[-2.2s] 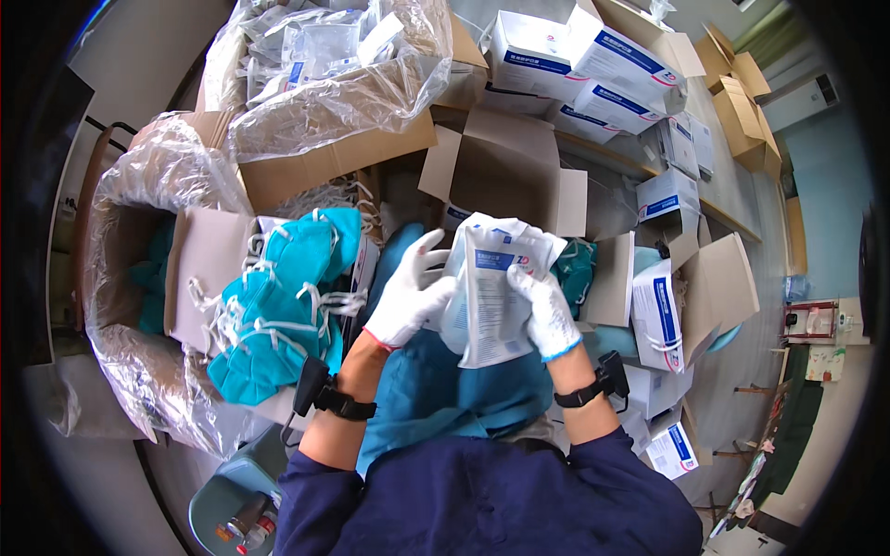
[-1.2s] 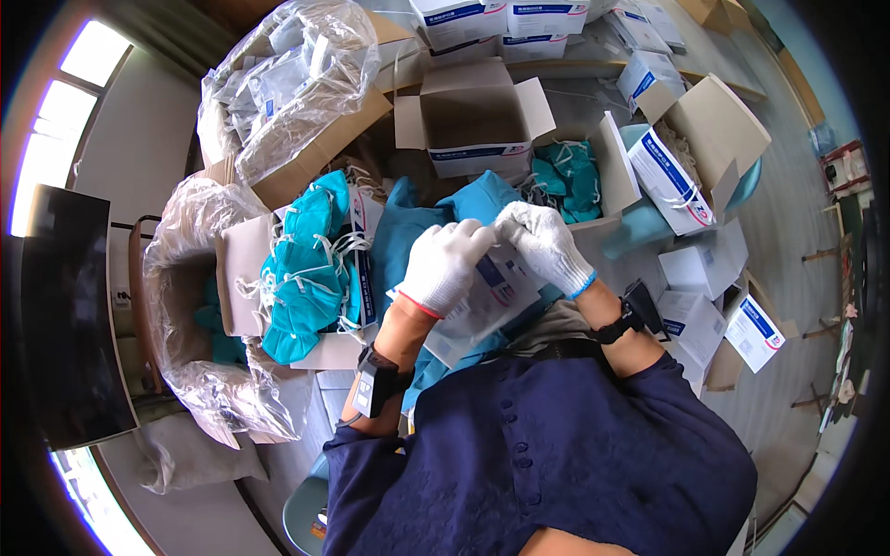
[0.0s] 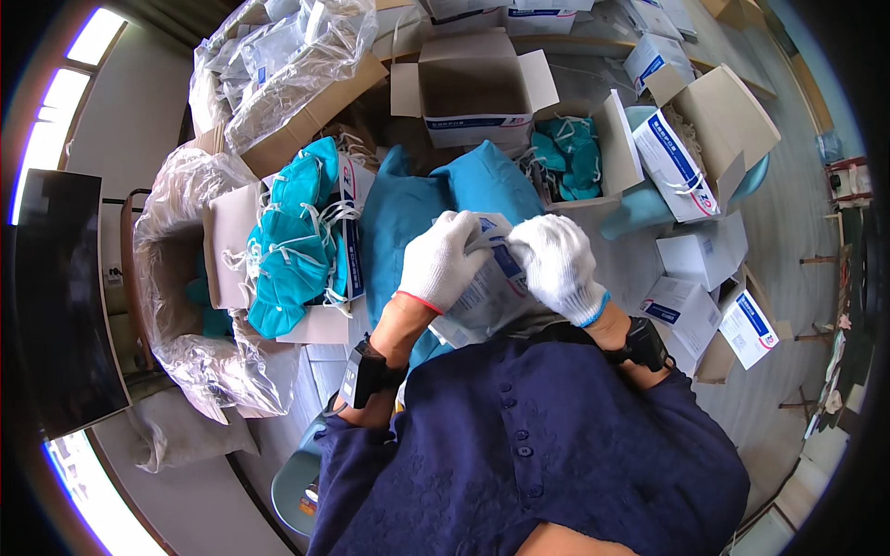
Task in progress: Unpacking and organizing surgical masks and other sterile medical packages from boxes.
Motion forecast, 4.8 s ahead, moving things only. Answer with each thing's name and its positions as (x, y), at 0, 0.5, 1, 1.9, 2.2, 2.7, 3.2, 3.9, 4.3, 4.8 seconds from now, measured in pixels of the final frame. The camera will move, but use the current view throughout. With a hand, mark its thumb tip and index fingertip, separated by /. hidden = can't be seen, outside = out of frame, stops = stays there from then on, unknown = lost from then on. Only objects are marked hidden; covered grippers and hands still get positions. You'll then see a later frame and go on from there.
bunch of plastic mask pouches: (484, 282) (475, 284) (470, 260) (438, 299) (450, 309) (461, 302) (455, 299) (439, 313) (447, 315) (476, 317)
left hand: (485, 253)/(471, 232) (480, 258)/(476, 255) (463, 251)/(474, 246) (420, 255)/(413, 258) (442, 267)/(429, 267) (449, 248)/(445, 245) (423, 286)/(429, 274) (422, 265)/(419, 262) (429, 252)/(421, 235) (461, 270)/(471, 266)
right hand: (518, 247)/(517, 239) (505, 243)/(506, 235) (468, 195)/(479, 198) (447, 226)/(454, 203) (451, 241)/(451, 223) (450, 234)/(454, 226) (457, 217)/(458, 209) (450, 220)/(427, 184) (449, 234)/(444, 230) (449, 186)/(452, 189)

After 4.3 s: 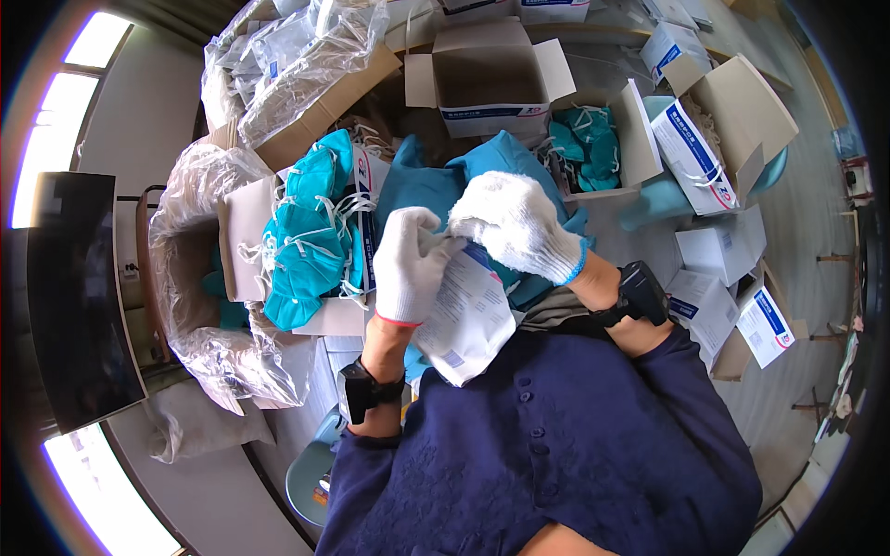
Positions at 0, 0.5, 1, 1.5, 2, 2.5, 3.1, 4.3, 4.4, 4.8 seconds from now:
bunch of plastic mask pouches: (463, 309) (493, 311) (463, 310) (451, 295) (456, 295) (462, 299) (442, 275) (396, 254) (389, 251) (412, 225)
teal folded mask: hidden hidden (524, 249) (532, 171) hidden hidden hidden hidden hidden hidden
teal folded mask: hidden hidden hidden (460, 264) (480, 257) (481, 252) (591, 116) hidden hidden hidden
teal folded mask: hidden hidden hidden hidden hidden hidden (492, 302) (614, 135) (610, 137) hidden
left hand: (445, 244)/(437, 227) (477, 263)/(487, 259) (409, 263)/(403, 263) (388, 250)/(394, 252) (406, 242)/(407, 245) (420, 243)/(418, 244) (358, 245)/(374, 253) (282, 267)/(306, 249) (280, 269)/(301, 249) (322, 241)/(346, 240)
right hand: (465, 226)/(460, 222) (464, 177)/(468, 180) (506, 209)/(498, 181) (557, 149)/(555, 127) (481, 278)/(463, 242) (482, 263)/(475, 236) (632, 129)/(650, 118) (611, 158)/(618, 158) (613, 159)/(620, 157) (488, 302)/(476, 187)

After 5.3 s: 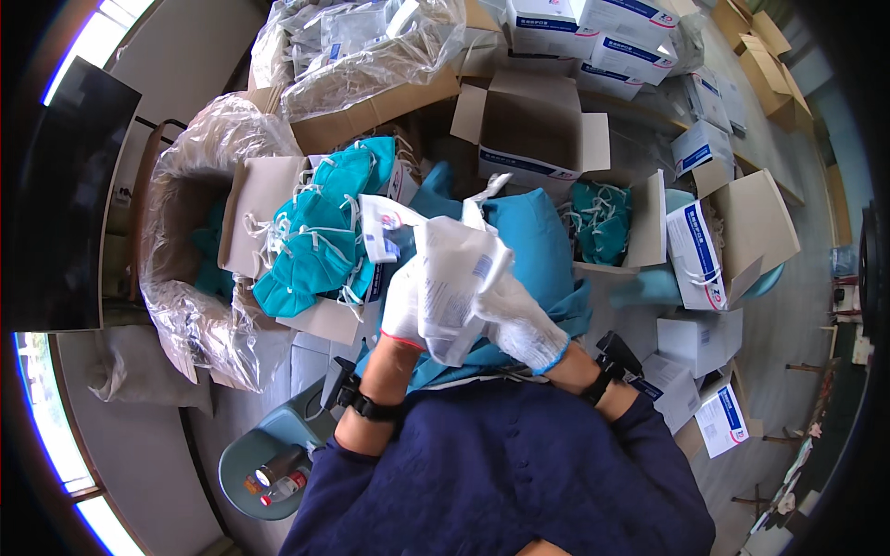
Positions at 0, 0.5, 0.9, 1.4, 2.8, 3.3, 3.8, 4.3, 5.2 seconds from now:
bunch of plastic mask pouches: (452, 275) (447, 234) (390, 108) (353, 24) hidden hidden hidden hidden hidden
empty white mask carton: (531, 129) (531, 129) (531, 129) (531, 129) (521, 134) (617, 219) (625, 207) stops
full white mask carton: hidden hidden hidden hidden hidden (540, 144) (540, 144) (532, 165) (538, 168)
left hand: (429, 260)/(444, 247) (467, 264)/(454, 228) (387, 150)/(393, 138) (369, 61)/(364, 39) (473, 172)/(467, 146) (564, 185)/(572, 162) (529, 178)/(529, 170) (517, 206)/(513, 199) (526, 216)/(513, 211)
right hand: (474, 298)/(463, 256) (487, 265)/(480, 259) (501, 254)/(500, 233) (526, 257)/(524, 245) (531, 240)/(528, 233) (528, 246)/(526, 237) (560, 214)/(554, 208) (525, 184)/(528, 179) (510, 181)/(518, 180)

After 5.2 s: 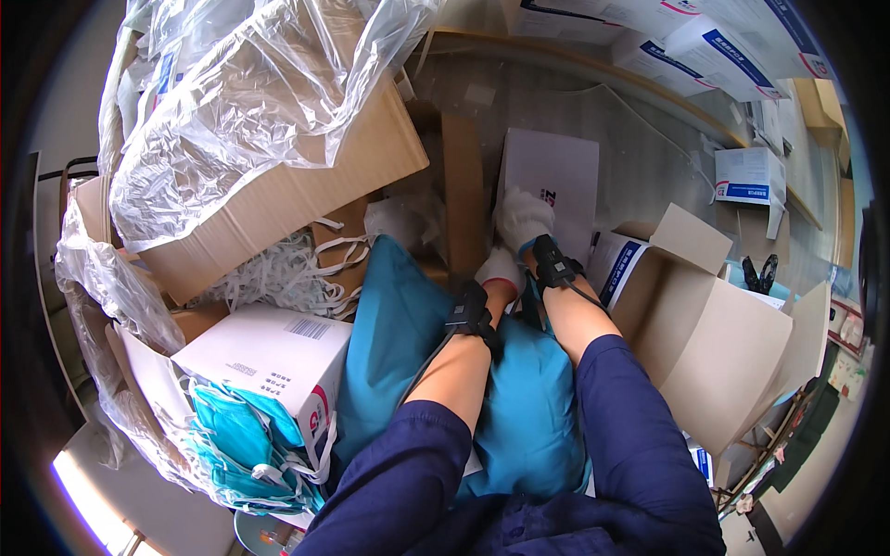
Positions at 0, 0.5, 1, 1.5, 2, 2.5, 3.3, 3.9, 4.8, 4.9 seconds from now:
full white mask carton: (548, 192) (559, 199) (552, 197) (545, 198) (547, 201) (546, 209) (544, 194) (539, 189) (528, 199) (528, 192)
left hand: (524, 262)/(504, 245) (520, 249)/(500, 234) (506, 209)/(508, 197) (502, 224)/(500, 216) (491, 223)/(489, 209) (485, 210)/(482, 198) (490, 186)/(490, 145) (489, 220)/(465, 181) (515, 202)/(472, 175) (517, 214)/(469, 194)
right hand: (504, 207)/(515, 203) (511, 216)/(521, 209) (506, 221)/(524, 209) (504, 227)/(517, 214) (509, 233)/(525, 215) (558, 214)/(565, 189) (510, 203)/(529, 181) (629, 126)/(635, 93) (545, 157)/(537, 155) (539, 151)/(531, 141)

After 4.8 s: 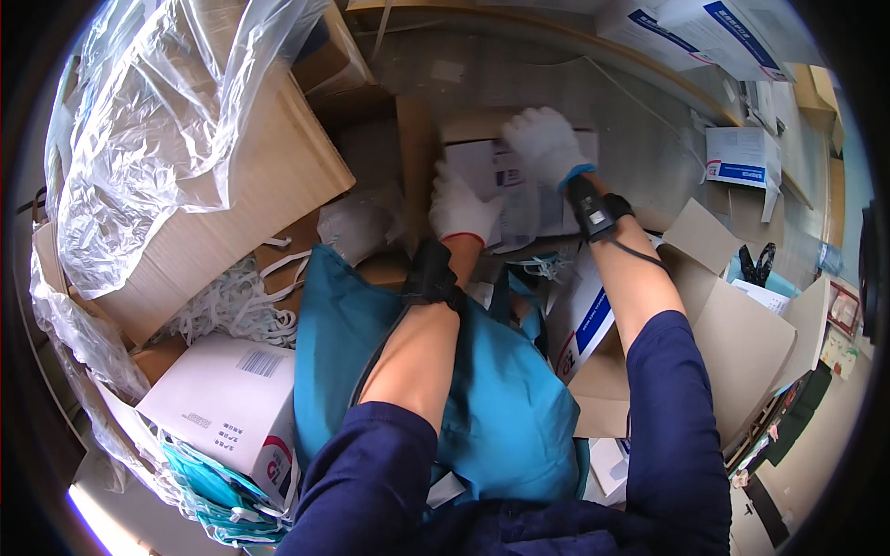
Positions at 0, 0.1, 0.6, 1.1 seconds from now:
left hand: (494, 191)/(444, 162) (496, 204)/(442, 183) (498, 203)/(439, 161) (487, 180)/(442, 167)
right hand: (526, 140)/(517, 138) (519, 133)/(510, 122) (565, 156)/(579, 130) (609, 155)/(625, 156)

